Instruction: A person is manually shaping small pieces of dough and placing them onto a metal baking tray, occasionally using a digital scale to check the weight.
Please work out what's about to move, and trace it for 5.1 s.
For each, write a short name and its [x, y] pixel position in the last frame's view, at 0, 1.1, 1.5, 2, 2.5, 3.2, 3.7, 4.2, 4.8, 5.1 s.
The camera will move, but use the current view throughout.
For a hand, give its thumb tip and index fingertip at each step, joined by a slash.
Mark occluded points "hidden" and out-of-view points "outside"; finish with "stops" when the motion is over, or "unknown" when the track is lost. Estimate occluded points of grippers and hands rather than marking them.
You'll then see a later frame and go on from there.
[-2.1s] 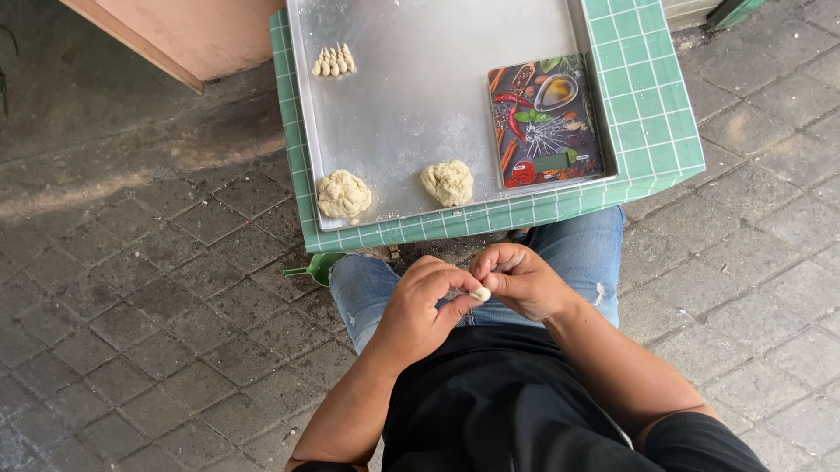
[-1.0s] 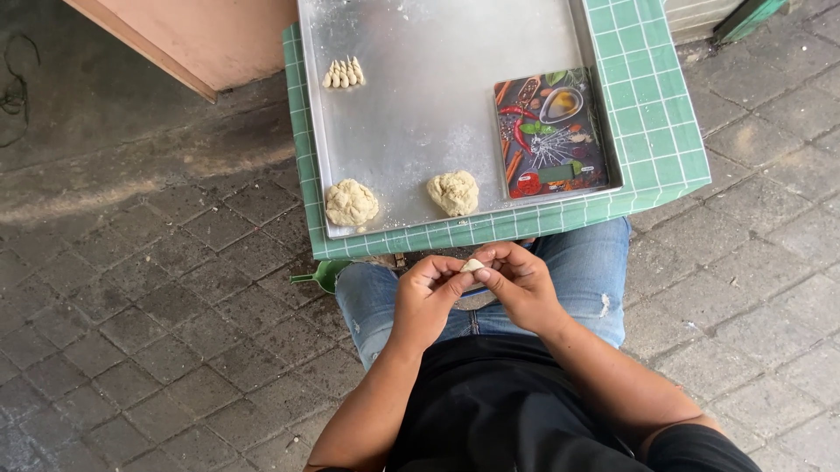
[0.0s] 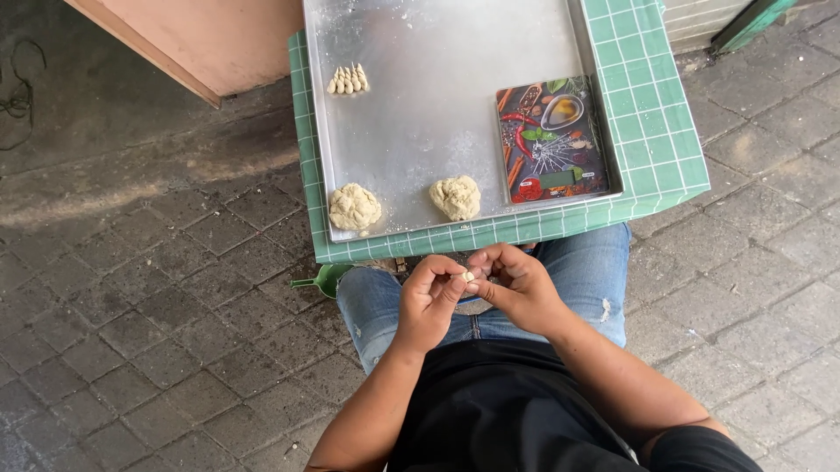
small piece of pale dough: [469, 277] [464, 269] [471, 255] [473, 230] [470, 226] [468, 223] [471, 237] [472, 243] [474, 247] [475, 251]
left hand: [459, 276]/[461, 271] [450, 262]/[455, 276] [458, 253]/[457, 270] [453, 226]/[462, 247] [443, 193]/[458, 214] [464, 218]/[470, 237] [462, 233]/[467, 253] [455, 244]/[462, 258] [464, 250]/[465, 236] [469, 260]/[466, 247]
right hand: [464, 289]/[469, 262] [461, 278]/[463, 260] [469, 260]/[473, 267] [481, 232]/[476, 242] [465, 184]/[465, 211] [476, 213]/[470, 231] [476, 236]/[480, 247] [477, 251]/[476, 244] [473, 251]/[476, 233] [479, 255]/[479, 242]

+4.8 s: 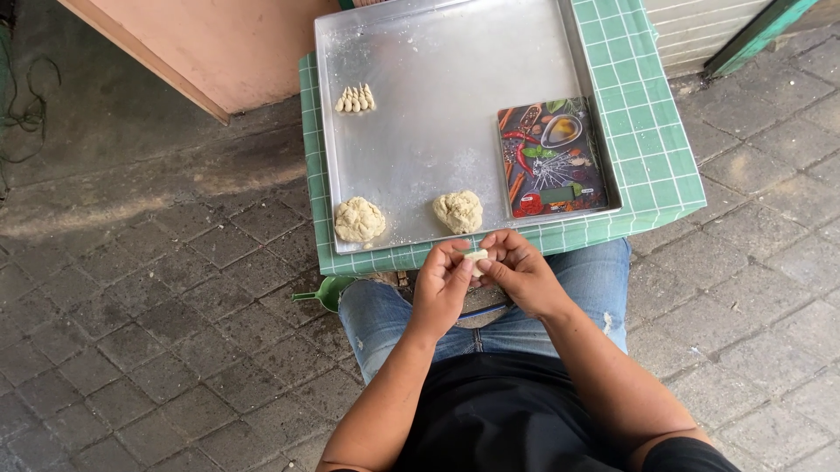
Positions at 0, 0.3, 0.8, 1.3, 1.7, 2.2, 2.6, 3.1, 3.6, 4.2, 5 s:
small piece of pale dough: [476, 258] [478, 262] [480, 277] [489, 304] [487, 282] [491, 287] [483, 260] [487, 280] [487, 278] [477, 271] [478, 268]
left hand: [467, 261]/[468, 248] [472, 270]/[470, 258] [475, 285]/[473, 277] [487, 314]/[483, 306] [487, 290]/[479, 271] [485, 288]/[484, 284] [474, 268]/[472, 248] [482, 281]/[480, 281] [481, 278]/[479, 276] [476, 273]/[472, 271] [476, 267]/[465, 246]
right hand: [476, 262]/[479, 245] [481, 266]/[482, 253] [483, 287]/[483, 276] [491, 296]/[493, 289] [489, 288]/[484, 276] [487, 292]/[492, 281] [485, 261]/[486, 253] [482, 289]/[480, 275] [489, 272]/[491, 277] [484, 271]/[481, 268] [483, 272]/[482, 267]

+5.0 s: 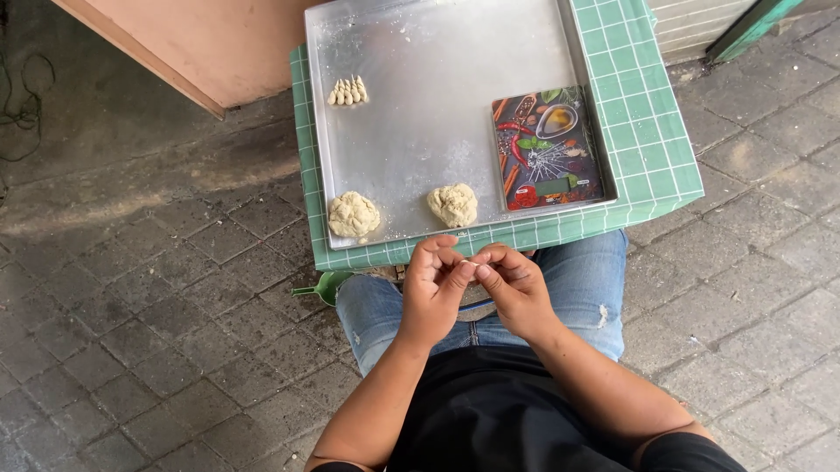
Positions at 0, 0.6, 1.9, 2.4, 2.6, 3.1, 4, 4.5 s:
left hand: [469, 262]/[458, 242] [472, 263]/[464, 256] [472, 271]/[485, 259] [470, 274]/[472, 270] [475, 275]/[475, 277] [447, 259]/[479, 231] [440, 316]/[453, 269] [401, 300]/[470, 202]
right hand: [477, 267]/[475, 262] [474, 252]/[474, 248] [485, 276]/[474, 259] [486, 282]/[487, 262] [491, 283]/[485, 272] [463, 307]/[459, 301] [428, 393]/[400, 284] [461, 271]/[469, 189]

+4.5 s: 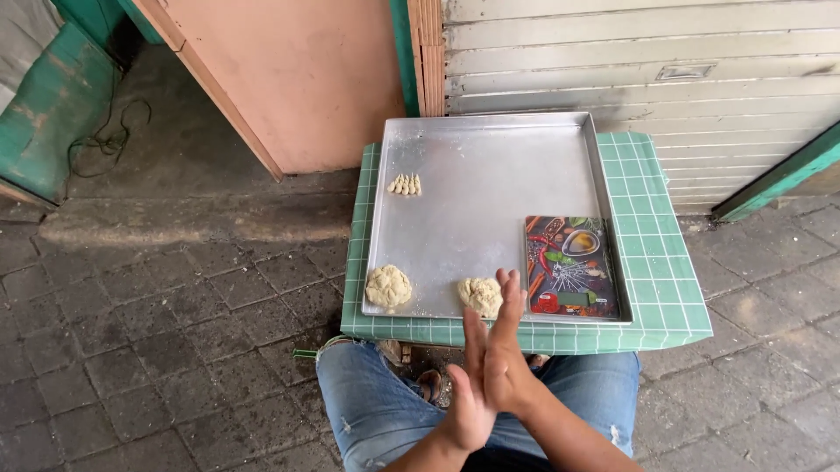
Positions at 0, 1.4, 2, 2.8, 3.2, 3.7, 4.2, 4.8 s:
left hand: [451, 363]/[515, 294] [436, 315]/[476, 260] [430, 306]/[453, 250] [437, 346]/[453, 279] [413, 305]/[467, 267] [416, 318]/[468, 262] [415, 285]/[475, 253] [420, 267]/[465, 236]
right hand: [499, 352]/[513, 284] [542, 272]/[532, 204] [491, 280]/[499, 224] [454, 296]/[480, 239] [438, 301]/[469, 244] [454, 291]/[473, 237] [482, 250]/[510, 197] [431, 308]/[448, 236]

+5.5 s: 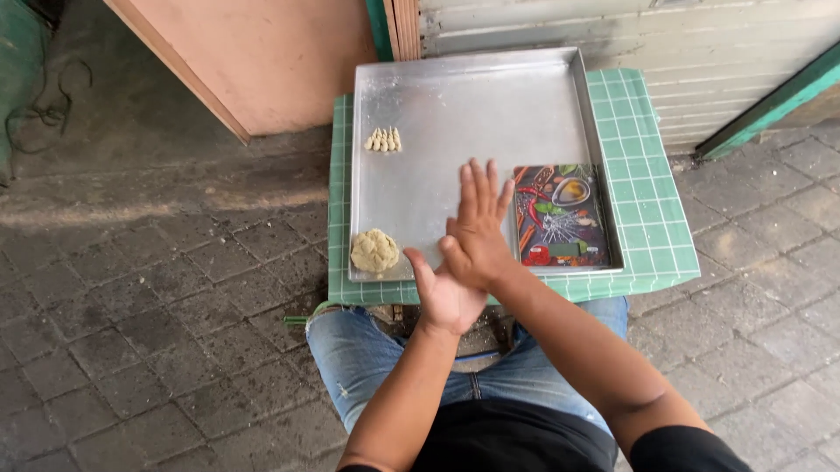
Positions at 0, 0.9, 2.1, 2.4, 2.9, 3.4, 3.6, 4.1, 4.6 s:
left hand: [393, 248]/[463, 224] [404, 290]/[401, 209] [374, 260]/[429, 206] [388, 253]/[442, 204] [379, 252]/[436, 201] [373, 253]/[433, 208] [385, 254]/[443, 209] [386, 240]/[447, 194] [382, 254]/[439, 207]
right hand: [442, 237]/[459, 160] [468, 301]/[474, 227] [450, 277]/[456, 267] [408, 284]/[429, 218] [404, 270]/[422, 206] [435, 288]/[436, 261] [430, 285]/[435, 273] [404, 257]/[442, 185] [474, 241]/[459, 206]

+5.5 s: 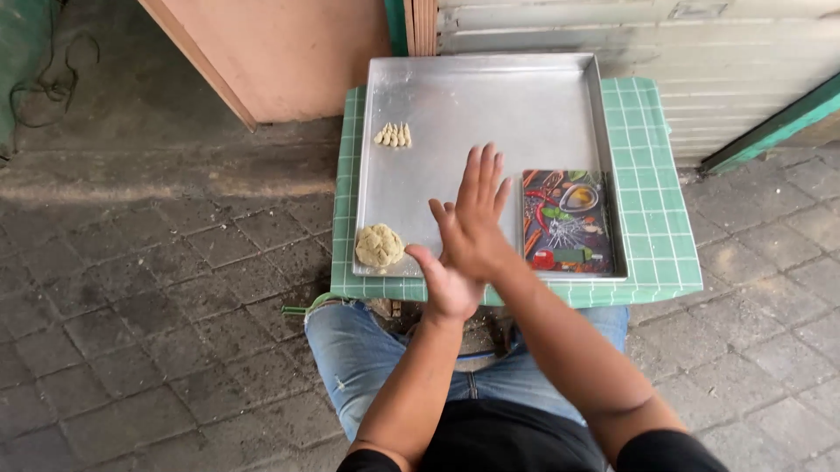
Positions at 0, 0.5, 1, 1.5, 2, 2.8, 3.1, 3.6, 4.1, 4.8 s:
small piece of pale dough: [455, 262] [456, 261] [455, 263] [454, 266] [453, 268] [466, 269] [470, 270] [456, 264] [453, 263] [449, 263]
left hand: [404, 234]/[446, 165] [390, 242]/[445, 204] [403, 240]/[459, 201] [400, 242]/[454, 204] [394, 238]/[450, 200] [395, 216]/[464, 170] [407, 242]/[466, 212] [395, 238]/[458, 206] [392, 260]/[432, 212] [390, 244]/[451, 205]
right hand: [456, 204]/[470, 145] [469, 214]/[455, 194] [430, 262]/[457, 200] [441, 241]/[454, 189] [450, 278]/[459, 268] [463, 213]/[468, 170] [479, 219]/[464, 189] [457, 274]/[464, 264] [407, 252]/[423, 193] [449, 271]/[453, 260]

